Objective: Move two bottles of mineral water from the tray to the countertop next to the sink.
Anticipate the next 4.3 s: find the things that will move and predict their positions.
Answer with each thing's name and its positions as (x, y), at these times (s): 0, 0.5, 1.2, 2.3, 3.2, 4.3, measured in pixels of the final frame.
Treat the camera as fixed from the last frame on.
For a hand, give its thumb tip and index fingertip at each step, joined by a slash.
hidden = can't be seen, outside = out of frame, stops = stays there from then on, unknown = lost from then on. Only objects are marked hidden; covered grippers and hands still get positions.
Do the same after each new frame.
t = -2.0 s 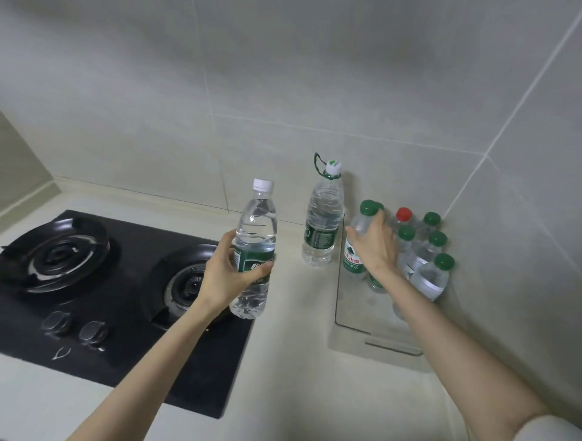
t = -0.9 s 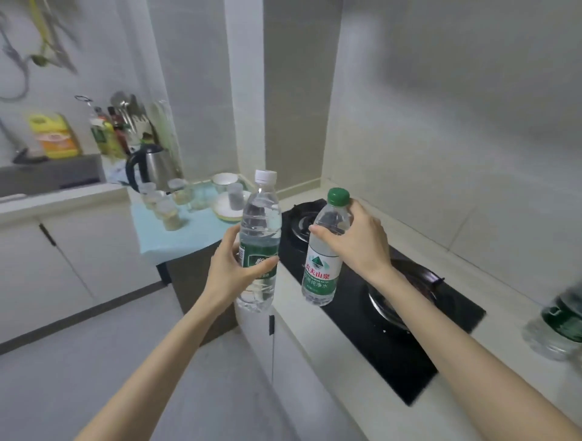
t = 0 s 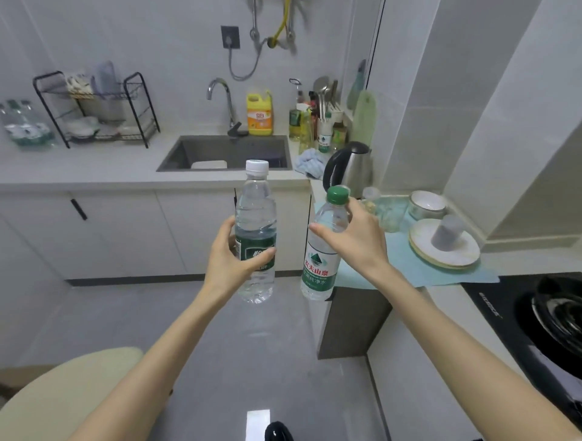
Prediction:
white-capped water bottle with dark green label: (256, 234) (276, 196) (290, 205) (157, 172) (13, 135) (2, 136)
green-capped water bottle: (325, 245) (340, 235) (353, 242) (218, 184) (80, 144) (56, 148)
left hand: (275, 253)/(251, 218) (287, 208)/(272, 186) (300, 216)/(288, 196) (169, 177)/(154, 164) (28, 137)/(1, 129) (10, 142)/(0, 134)
right hand: (310, 222)/(329, 200) (324, 210)/(339, 202) (333, 232)/(362, 224) (194, 172)/(209, 156) (52, 128)/(64, 115) (20, 134)/(35, 125)

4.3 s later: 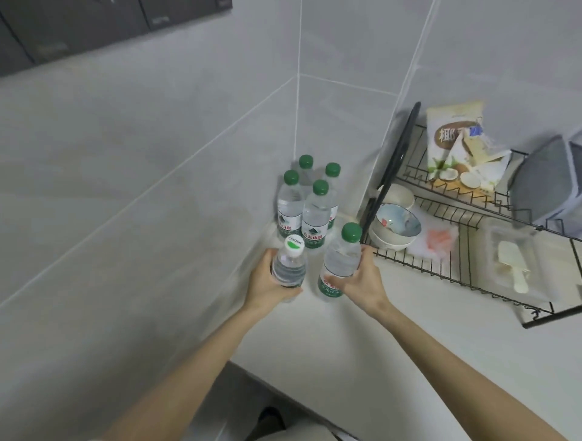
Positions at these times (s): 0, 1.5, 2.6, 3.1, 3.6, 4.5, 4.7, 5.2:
white-capped water bottle with dark green label: (289, 269) (293, 268) (294, 267) (332, 237) (338, 232) (336, 218) stops
green-capped water bottle: (340, 262) (341, 248) (358, 201) stops
left hand: (302, 291)/(286, 260) (302, 248)/(303, 225) (301, 251)/(305, 229) (345, 216)/(348, 199) (355, 210)/(357, 198) (408, 232)/(411, 205) (444, 269)/(450, 241) outside
right hand: (324, 276)/(350, 250) (348, 228)/(349, 216) (378, 170)/(363, 148) (395, 165)/(394, 139) (394, 166)/(393, 141) (466, 250)/(472, 217) (504, 302)/(515, 265) outside

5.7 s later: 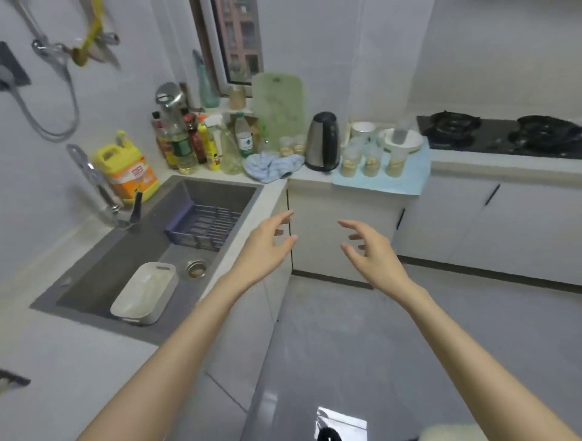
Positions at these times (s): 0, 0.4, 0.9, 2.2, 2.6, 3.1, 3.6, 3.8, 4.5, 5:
left hand: (296, 233)/(293, 206) (425, 178)/(426, 159) (517, 132)/(525, 118) outside outside outside outside outside outside outside
right hand: (343, 243)/(340, 220) (471, 200)/(470, 181) (561, 147)/(568, 135) outside outside outside outside outside outside outside

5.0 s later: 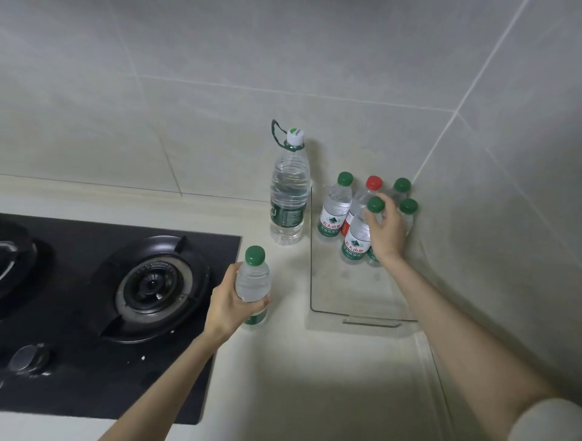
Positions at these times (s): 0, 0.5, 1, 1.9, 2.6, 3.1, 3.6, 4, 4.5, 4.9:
green-capped water bottle: (254, 286) (251, 287) (250, 291) (230, 285) outside hidden hidden hidden hidden hidden
green-capped water bottle: (360, 232) (338, 261) (336, 256) (350, 200) outside hidden hidden hidden hidden hidden
left hand: (270, 300)/(251, 269) (269, 302)/(249, 270) (269, 312)/(244, 275) (251, 304)/(233, 280) outside unknown
right hand: (364, 213)/(372, 198) (337, 248)/(346, 228) (318, 280)/(334, 257) (338, 219)/(354, 196) outside unknown

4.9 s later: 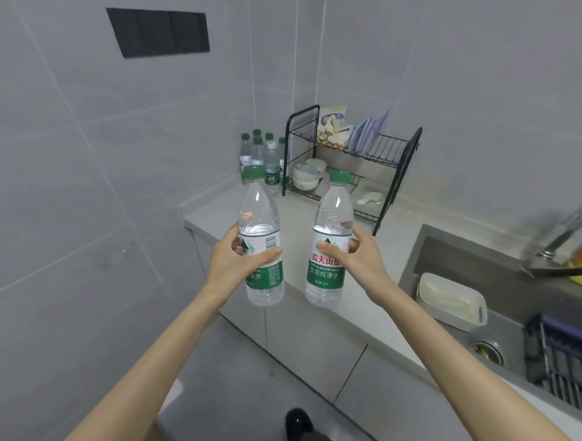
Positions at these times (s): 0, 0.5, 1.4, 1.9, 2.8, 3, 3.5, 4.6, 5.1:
green-capped water bottle: (260, 237) (235, 169) (226, 163) (229, 170) (236, 169) (236, 170) (234, 165) stops
green-capped water bottle: (330, 241) (275, 168) (243, 164) stops
left hand: (282, 253)/(261, 218) (248, 181)/(232, 166) (233, 181)/(229, 163) (231, 188)/(228, 182) (238, 189)/(230, 185) (238, 190)/(230, 186) (230, 183)/(233, 189) (259, 179)/(262, 183) (295, 172)/(302, 172)
right hand: (319, 245)/(330, 228) (269, 177)/(279, 168) (240, 182)/(253, 170) (242, 188)/(254, 180) (242, 185)/(253, 180) (243, 186)/(254, 182) (248, 185)/(252, 179) (295, 189)/(296, 187) (322, 189)/(329, 188)

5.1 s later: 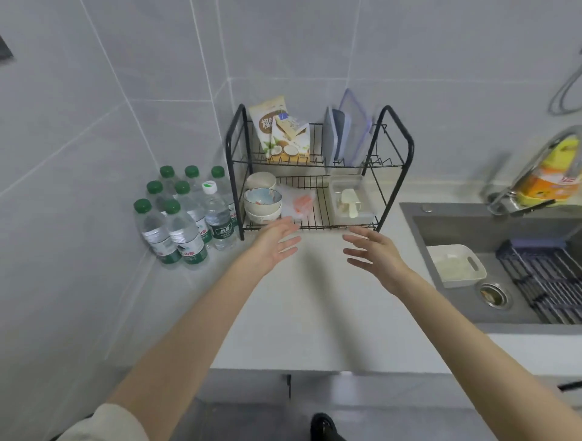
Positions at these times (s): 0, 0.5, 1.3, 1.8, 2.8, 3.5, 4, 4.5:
left hand: (292, 227)/(294, 219) (430, 249)/(435, 239) outside unknown
right hand: (349, 240)/(348, 230) (500, 300)/(503, 289) unknown

